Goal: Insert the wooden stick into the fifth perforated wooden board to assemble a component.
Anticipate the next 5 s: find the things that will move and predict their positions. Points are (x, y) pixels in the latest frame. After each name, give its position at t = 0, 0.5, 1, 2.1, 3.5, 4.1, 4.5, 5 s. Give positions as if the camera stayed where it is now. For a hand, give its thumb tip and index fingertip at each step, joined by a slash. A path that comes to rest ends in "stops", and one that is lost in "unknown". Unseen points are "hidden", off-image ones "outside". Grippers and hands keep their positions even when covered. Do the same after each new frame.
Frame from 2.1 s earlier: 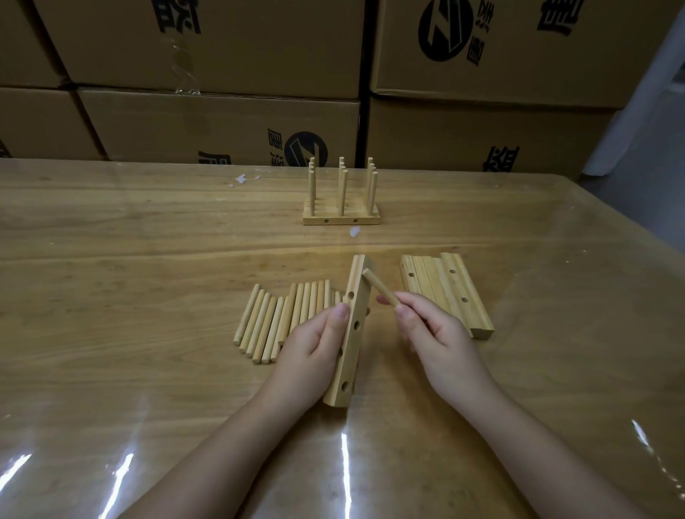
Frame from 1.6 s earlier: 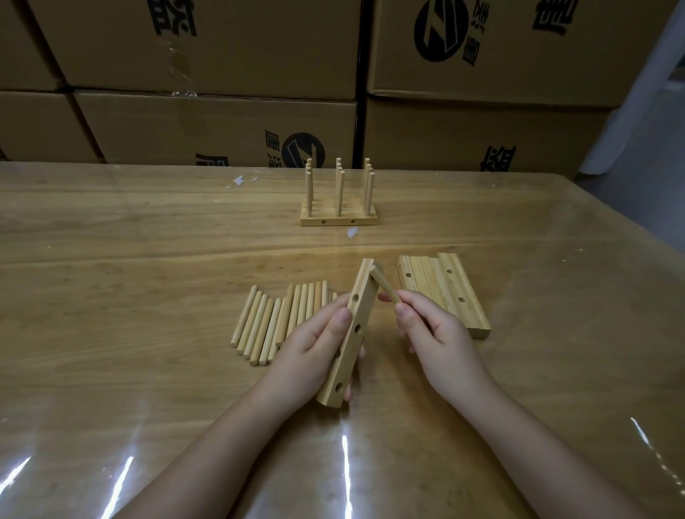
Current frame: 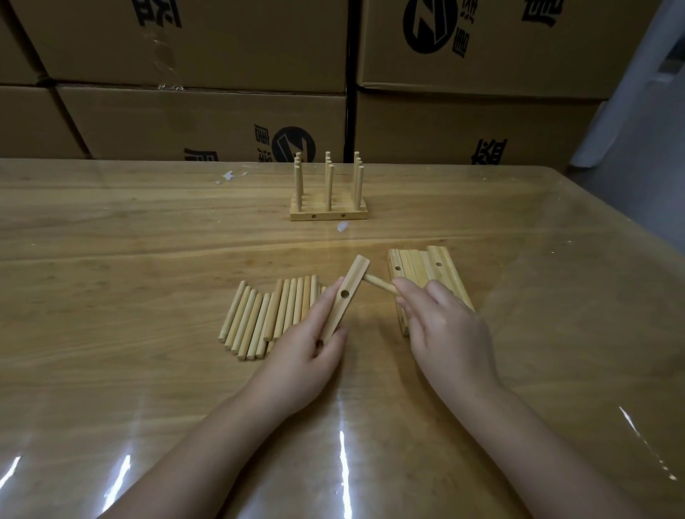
perforated wooden board: (336, 314) (335, 313) (334, 313) (335, 317) (310, 305) (312, 306) (311, 306) (306, 293)
round wooden stick: (394, 289) (393, 293) (391, 295) (395, 302) (326, 233) (326, 233) (330, 231) (327, 220)
round wooden stick: hidden hidden hidden hidden (364, 318) (368, 310) (372, 292) (353, 305)
left hand: (350, 327)/(353, 273) (343, 326)/(350, 271) (343, 328)/(350, 277) (347, 332)/(355, 283) (314, 290)/(323, 308) (313, 289)/(326, 309) (302, 295)/(333, 295) (301, 284)/(326, 287)
right hand: (403, 303)/(394, 287) (402, 297)/(387, 283) (393, 295)/(376, 297) (395, 295)/(398, 325) (352, 351)/(346, 340) (368, 329)/(357, 292) (387, 301)/(374, 280) (371, 315)/(353, 304)

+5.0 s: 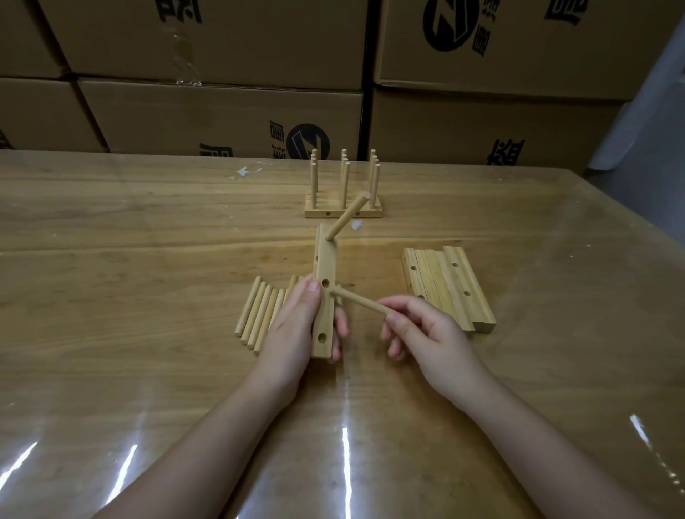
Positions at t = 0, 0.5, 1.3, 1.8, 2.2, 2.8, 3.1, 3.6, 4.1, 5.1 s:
perforated wooden board: (324, 290) (335, 295) (354, 298) (356, 302) (358, 305) (359, 305) (355, 302) stops
round wooden stick: (347, 217) (376, 230) (395, 233) (401, 240) (403, 244) (408, 252) (409, 259) (420, 273) (424, 281) (417, 278)
round wooden stick: (370, 304) (379, 298) (402, 293) (404, 295) (405, 297) (407, 303) (400, 305) (394, 315) (392, 321) (389, 319)
left hand: (320, 281)/(344, 285) (331, 293)/(355, 282) (363, 316)/(377, 298) (366, 319)/(379, 302) (369, 323)/(377, 301) (369, 324)/(379, 310) (362, 310)/(378, 310) (356, 307)/(379, 323) (356, 308)/(377, 316) (350, 302)/(368, 319)
right hand: (387, 314)/(371, 303) (395, 308)/(375, 286) (416, 293)/(397, 282) (421, 292)/(400, 284) (420, 296)/(398, 287) (417, 299)/(399, 292) (405, 305)/(398, 301) (391, 315)/(382, 315) (390, 313)/(383, 342) (382, 322)/(392, 333)

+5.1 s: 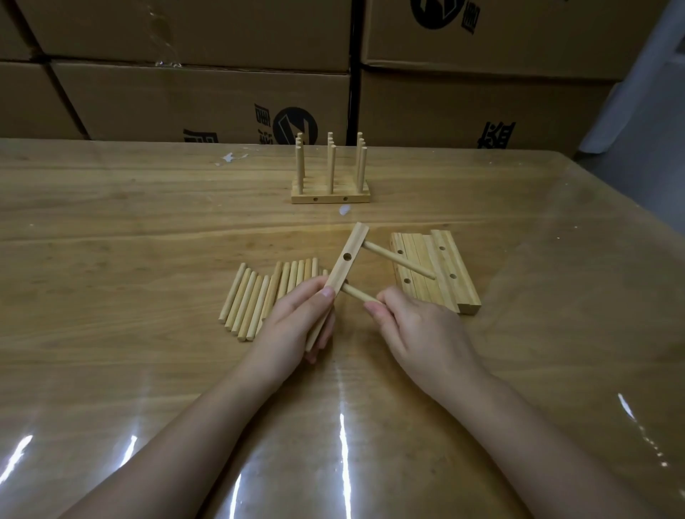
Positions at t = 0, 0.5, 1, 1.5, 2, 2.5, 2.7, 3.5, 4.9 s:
perforated wooden board: (335, 284) (344, 287) (347, 291) (338, 284) (298, 264) stops
round wooden stick: (399, 260) (410, 262) (418, 270) (402, 254) (320, 188) (318, 187) (319, 187) (327, 190) (327, 197)
round wooden stick: (374, 302) (371, 300) (371, 304) (373, 295) (323, 230) (320, 229) (321, 228) (328, 233) (341, 245)
round wooden stick: hidden hidden hidden hidden (324, 299) (339, 295) (369, 295) (365, 309) (358, 301)
left hand: (332, 285)/(350, 302) (342, 296)/(365, 292) (345, 299)/(367, 281) (333, 287)/(353, 306) (286, 258)/(327, 265) (282, 258)/(325, 263) (282, 259)/(327, 264) (283, 258)/(328, 266) (297, 263)/(316, 291)
right hand: (366, 305)/(377, 316) (368, 299)/(368, 309) (370, 297)/(379, 333) (373, 289)/(368, 282) (344, 327)/(336, 293) (339, 340)/(328, 308) (348, 331)/(342, 312) (375, 301)/(379, 310) (376, 296)/(352, 291)

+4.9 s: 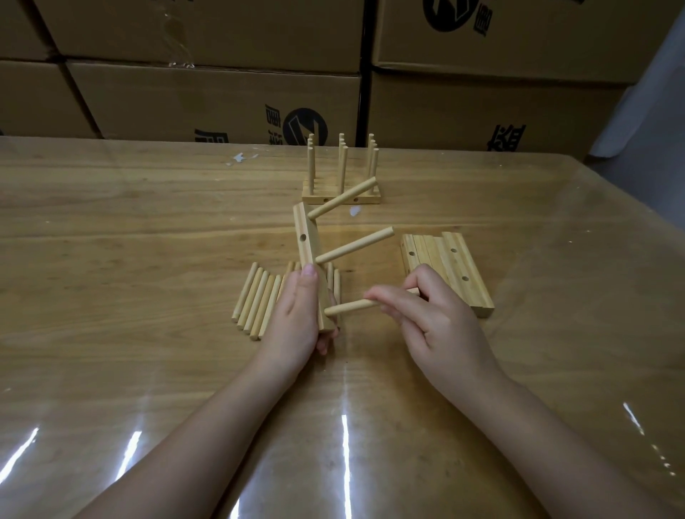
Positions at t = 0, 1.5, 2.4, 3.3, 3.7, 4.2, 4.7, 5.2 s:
round wooden stick: (342, 198) (368, 212) (355, 204) (358, 209) (362, 212) (356, 204) (359, 207) (282, 196)
round wooden stick: (355, 245) (373, 264) (365, 252) (365, 258) (367, 261) (364, 254) (367, 257) (329, 219)
round wooden stick: (372, 302) (377, 317) (373, 306) (371, 310) (373, 313) (373, 307) (373, 309) (377, 243)
left hand: (312, 262)/(329, 291) (332, 275)/(330, 300) (315, 264)/(327, 293) (320, 269)/(327, 297) (322, 270)/(327, 297) (319, 269)/(329, 290) (318, 269)/(328, 294) (326, 263)/(339, 273)
right hand: (391, 296)/(367, 291) (374, 316)/(371, 313) (410, 288)/(404, 302) (401, 293)/(406, 317) (399, 299)/(413, 331) (417, 285)/(407, 314) (407, 289)/(405, 318) (378, 309)/(375, 290)

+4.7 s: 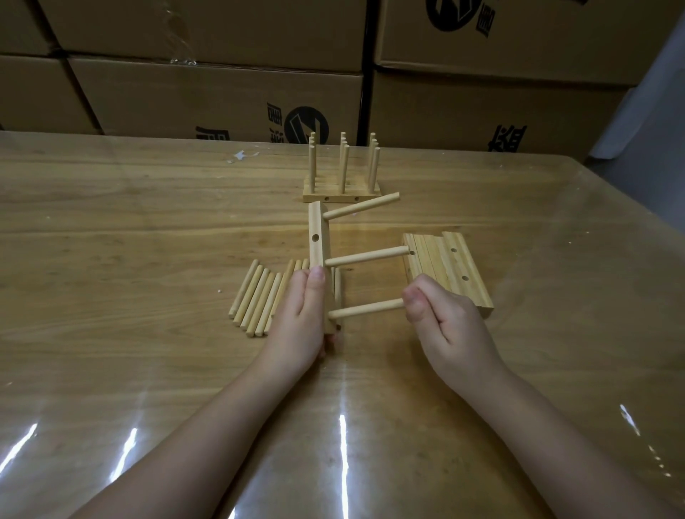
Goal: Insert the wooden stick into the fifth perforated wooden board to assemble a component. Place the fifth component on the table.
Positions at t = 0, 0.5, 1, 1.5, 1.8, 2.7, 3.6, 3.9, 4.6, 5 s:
perforated wooden board: (320, 266) (308, 265) (322, 275) (327, 286) (322, 287) (336, 237) (337, 200) (336, 199) stops
round wooden stick: (361, 205) (281, 193) (275, 214) (286, 224) (277, 224) (297, 199) (307, 172) stops
round wooden stick: (368, 256) (328, 217) (335, 228) (347, 241) (339, 241) (338, 203) (341, 173) (340, 172) stops
round wooden stick: (374, 307) (375, 242) (389, 244) (400, 260) (393, 259) (378, 207) (373, 175) (371, 175) stops
left hand: (320, 268)/(328, 292) (327, 261)/(340, 272) (346, 275)/(363, 275) (353, 287)/(368, 283) (352, 285)/(367, 284) (353, 292)/(361, 286) (357, 296)/(363, 294) stops
right hand: (407, 288)/(405, 316) (378, 307)/(376, 288) (386, 301)/(389, 281) (387, 307)/(389, 285) (386, 304)/(387, 284) (380, 239)/(382, 230) (375, 206)/(378, 196) (373, 205)/(378, 195) (358, 199)/(377, 194) (357, 200)/(377, 199)

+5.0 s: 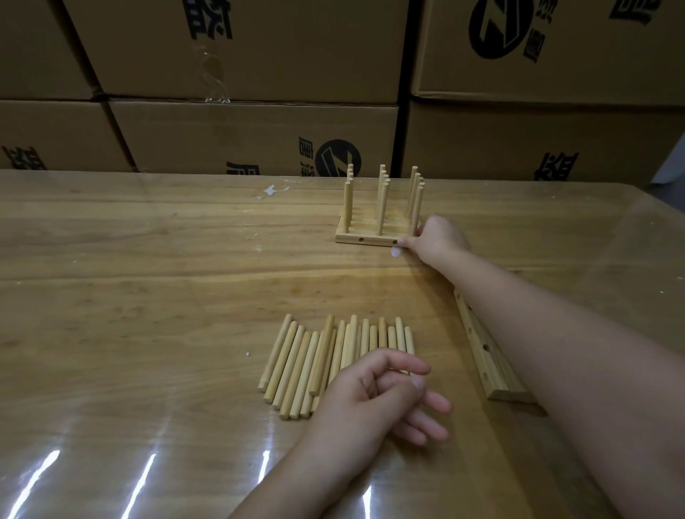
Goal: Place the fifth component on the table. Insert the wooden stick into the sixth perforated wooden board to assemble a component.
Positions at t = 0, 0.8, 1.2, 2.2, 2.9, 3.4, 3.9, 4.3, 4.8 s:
perforated wooden board: hidden hidden (588, 352) (622, 315) (456, 405) (431, 411) (446, 409) (457, 410) (458, 404)
round wooden stick: (410, 344) (410, 344) (410, 344) (410, 344) (410, 344) (410, 344) (410, 344) (410, 344) (420, 364)
left hand: (420, 377)/(427, 373) (419, 378)/(426, 373) (415, 377)/(428, 378) (413, 364)/(429, 373) (358, 329)/(367, 326) (396, 353)/(387, 337) (401, 343)/(421, 337) (395, 345)/(432, 343) (394, 347)/(418, 323)
right hand: (397, 239)/(418, 237) (429, 233)/(424, 233) (508, 319)/(503, 303) (586, 315)/(580, 311) (470, 377)/(449, 342) (427, 404)/(438, 421) (450, 394)/(440, 396) (419, 421)/(403, 364) (423, 416)/(416, 390)

